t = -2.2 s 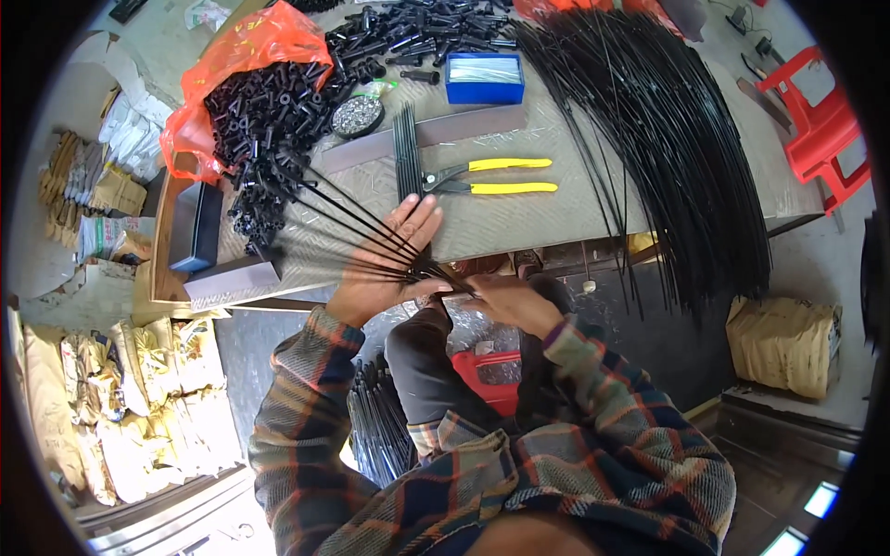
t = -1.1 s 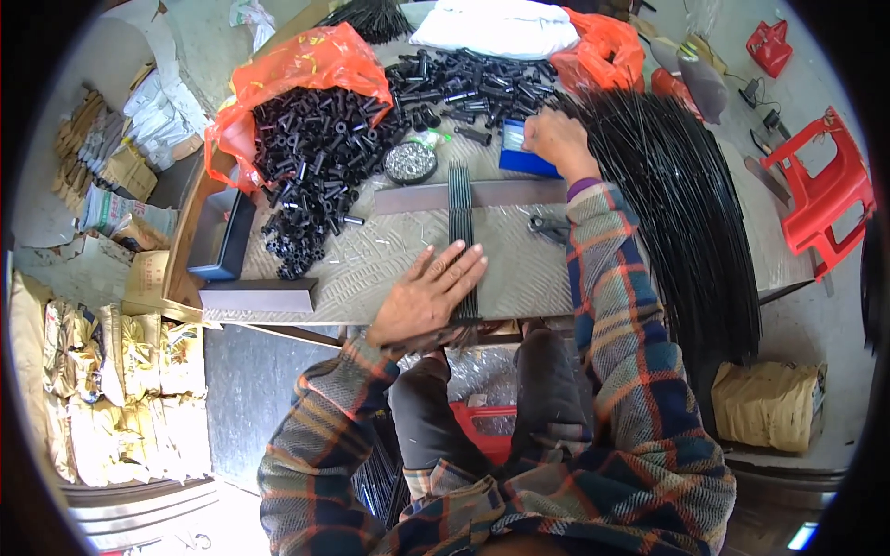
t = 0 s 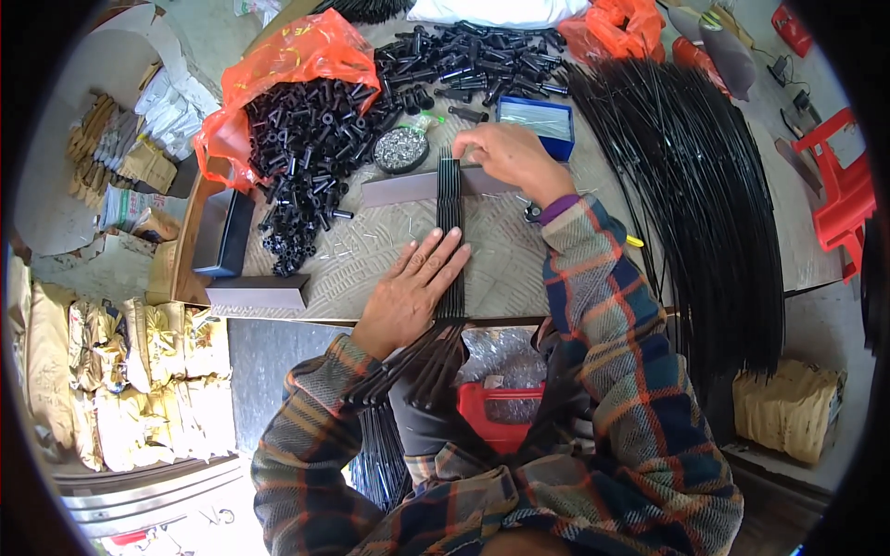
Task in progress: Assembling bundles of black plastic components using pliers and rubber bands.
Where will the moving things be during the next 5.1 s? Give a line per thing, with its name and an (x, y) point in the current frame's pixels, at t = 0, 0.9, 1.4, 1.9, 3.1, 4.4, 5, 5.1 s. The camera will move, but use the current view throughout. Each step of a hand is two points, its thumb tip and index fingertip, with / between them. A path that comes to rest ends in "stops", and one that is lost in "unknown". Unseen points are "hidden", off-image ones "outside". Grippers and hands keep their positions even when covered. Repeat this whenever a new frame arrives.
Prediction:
bundle of black umbrella ribs: (449, 285) (450, 280) (449, 282) (451, 283) (449, 287) hidden (451, 310) (453, 311)
left hand: (448, 298)/(467, 246) (466, 320)/(463, 247) (466, 320)/(467, 251) (473, 330)/(466, 248) (473, 325)/(466, 247) unknown
right hand: (475, 155)/(467, 152) (486, 152)/(475, 150) (471, 151)/(467, 146) (476, 149)/(471, 144) (530, 102)/(533, 95) (489, 156)/(476, 154) stops

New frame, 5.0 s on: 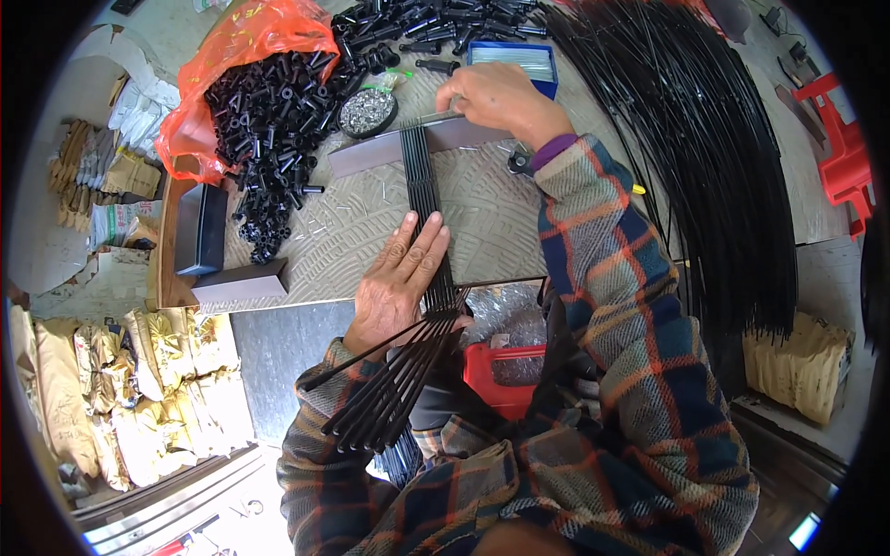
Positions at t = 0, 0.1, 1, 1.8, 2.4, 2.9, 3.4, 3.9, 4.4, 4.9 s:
bundle of black umbrella ribs: (437, 278) (439, 279) (436, 275) (439, 255) (427, 247) (414, 370) (420, 368) (425, 373) (440, 315) (482, 421)
thin silver wire: (434, 121) (436, 119) (419, 105) (417, 100) hidden hidden hidden hidden hidden hidden
thin silver wire: hidden hidden hidden hidden hidden (430, 315) (433, 319) (441, 366) hidden hidden
left hand: (470, 316)/(446, 230) (470, 317)/(446, 230) (470, 316)/(448, 231) (468, 289)/(450, 215) (476, 310)/(437, 205) (427, 322)/(446, 274) (422, 317)/(445, 276) (468, 333)/(457, 280) (470, 292)/(482, 240) (440, 425)/(387, 386)
right hand: (461, 105)/(448, 105) (462, 104)/(449, 105) (439, 104)/(432, 104) (506, 56)/(503, 53) (567, 134)/(544, 114) (494, 319)/(463, 313) (526, 307)/(474, 309) (474, 363)/(449, 368) (528, 476)/(534, 475) (679, 548)/(697, 521)

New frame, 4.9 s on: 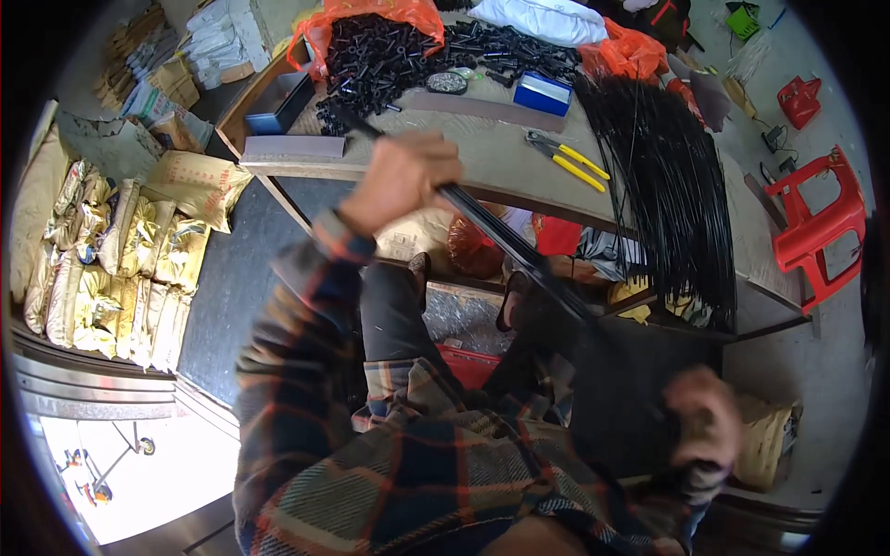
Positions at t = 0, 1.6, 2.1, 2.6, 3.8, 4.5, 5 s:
bundle of black umbrella ribs: (494, 229) (498, 297) (473, 290) (453, 277) (486, 329) (500, 336) (497, 325)
long black plastic runner sleeve: (501, 79) (501, 79) (501, 79) hidden (535, 209) (526, 227) (545, 240)
short black plastic notch cap: hidden hidden hidden hidden (498, 226) (501, 257) (487, 248)
thin silver wire: hidden (514, 247) (470, 241) (453, 234) (496, 252) (513, 271) (506, 262)
thin silver wire: hidden hidden (472, 233) (453, 228) (488, 244) (499, 263) (485, 254)
left hand: (464, 218)/(439, 178) (488, 247)/(512, 262) (476, 248)/(489, 249) (464, 240)/(476, 245) (478, 255)/(491, 262) (501, 281)/(492, 270) (489, 272)/(483, 252)
right hand: (659, 461)/(678, 399) (522, 234)/(506, 210) (524, 162)/(526, 159) (511, 73)/(513, 72) (502, 212)/(493, 209) (499, 244)/(490, 237) (543, 220)/(512, 217)

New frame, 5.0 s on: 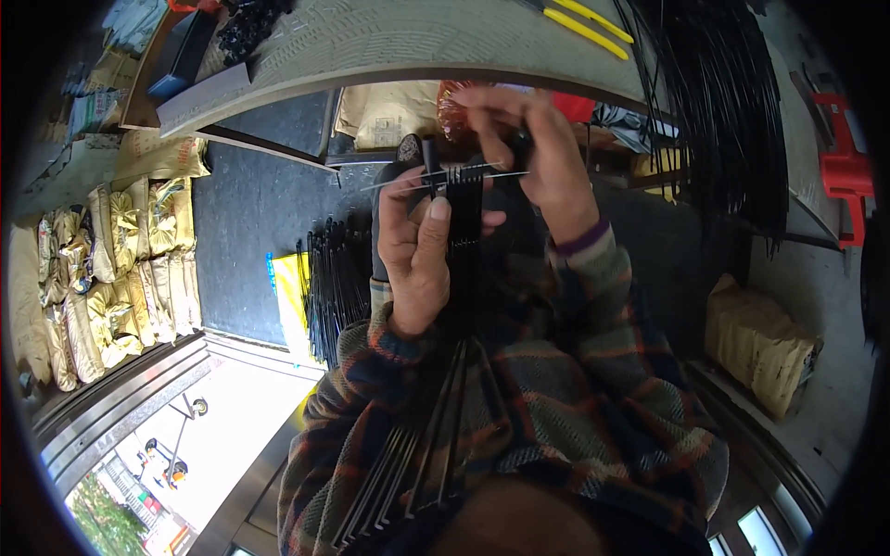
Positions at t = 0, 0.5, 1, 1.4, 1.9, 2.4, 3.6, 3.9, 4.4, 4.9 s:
bundle of black umbrella ribs: (464, 278) (447, 281) (441, 279) (439, 279) (438, 285) (437, 295) (438, 303) (438, 301) (437, 303) (434, 308)
long black plastic runner sleeve: (521, 143) (499, 180) (497, 185) (504, 185) (477, 207) (461, 220) (358, 137) (340, 146) (351, 141) (341, 149)
short black plastic notch cap: (432, 164) (408, 164) (402, 167) (396, 166) (384, 179) (368, 184) (430, 175) (422, 175) (412, 174) (403, 176)
thin silver wire: (466, 179) (441, 176) (441, 180) (435, 178) (430, 185) (413, 194) (469, 179) (462, 174) (393, 184) (390, 186)
thin silver wire: (431, 174) (449, 163) (451, 167) (443, 164) (427, 178) (410, 188) (475, 171) (468, 167) (392, 176) (389, 180)
left hand: (440, 202)/(430, 169) (423, 202)/(406, 170) (413, 202)/(396, 172) (410, 203)/(392, 174) (391, 213)/(371, 188) (369, 211)/(370, 188) (421, 201)/(422, 174) (418, 196)/(419, 169) (409, 191)/(404, 156) (399, 198)/(398, 166)
right hand: (511, 115)/(462, 113) (465, 184)/(464, 154) (450, 180)/(444, 159) (457, 167)/(450, 161) (419, 221)/(412, 202) (407, 226)/(407, 203) (392, 145)/(362, 90) (396, 146)/(362, 88) (379, 140)/(376, 104) (377, 170)/(353, 102)

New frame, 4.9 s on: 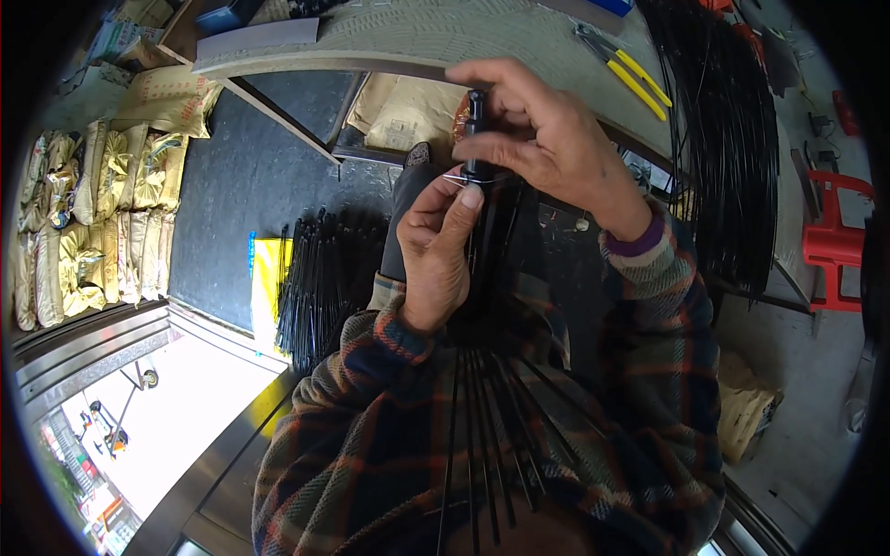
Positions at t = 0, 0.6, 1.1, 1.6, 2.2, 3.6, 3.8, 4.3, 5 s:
bundle of black umbrella ribs: (481, 306) (468, 296) (482, 304) (482, 269) (388, 233) (388, 263) stops
long black plastic runner sleeve: (476, 129) (393, 134) (388, 143) (482, 122) (348, 146) (316, 184) (313, 187) (311, 193) (313, 204)
short black plastic notch cap: (477, 175) (413, 183) (412, 196) (477, 179) (379, 181) (354, 209) (351, 214) (354, 219) (357, 226)
thin silver wire: (462, 181) (452, 175) (456, 182) (439, 183) (418, 184) (383, 205) (384, 215) (371, 219) (379, 226)
thin silver wire: (463, 175) (446, 182) (454, 171) (438, 173) (418, 176) (378, 201) (380, 209) (368, 214) (375, 222)
left hand: (472, 194)/(472, 165) (397, 197)/(424, 168) (394, 208)/(424, 168) (364, 225)/(402, 167) (370, 191)/(360, 170) (347, 224)/(347, 190) (336, 221)/(346, 192) (335, 229)/(341, 213) (333, 241)/(350, 208)
right hand: (465, 161)/(459, 92) (439, 209)/(444, 198) (439, 217)/(431, 207) (476, 209)/(464, 186) (394, 212)/(394, 185) (367, 234)/(375, 208) (370, 243)/(378, 214) (374, 239)/(378, 223) (375, 251)/(385, 235)

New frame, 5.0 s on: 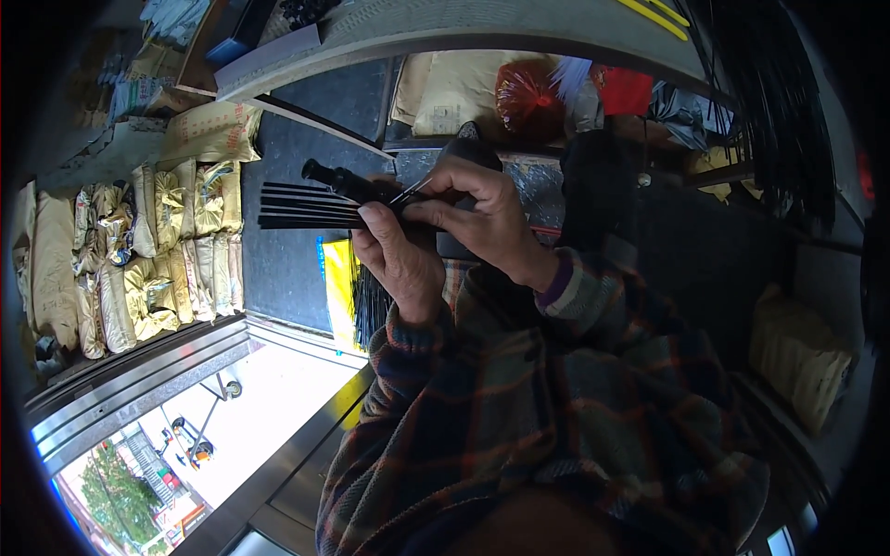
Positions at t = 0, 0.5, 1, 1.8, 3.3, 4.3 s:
bundle of black umbrella ribs: (424, 229) (420, 233) (413, 246) (473, 184) (472, 210) (479, 283)
yellow-handled pliers: (654, 14) (654, 14) (654, 14) (654, 14) (583, 187) (605, 244)
long black plastic runner sleeve: (339, 182) (337, 194) (348, 226) (487, 170) (485, 181) (500, 267)
short black plastic notch cap: (387, 196) (385, 206) (394, 228) hidden hidden hidden
thin silver wire: (409, 193) (407, 199) (427, 221) (515, 175) hidden hidden
thin silver wire: (405, 189) (404, 195) (425, 216) (512, 170) hidden hidden
left hand: (363, 214)/(378, 180) (366, 214)/(386, 183) (376, 254)/(413, 211) (516, 186)/(496, 126) (496, 208)/(482, 185) (536, 309)/(548, 229)
right hand: (409, 219)/(418, 201) (408, 224)/(416, 204) (424, 245)/(424, 194) (577, 43)/(569, 30) (600, 158)/(601, 157) (619, 278)/(610, 206)

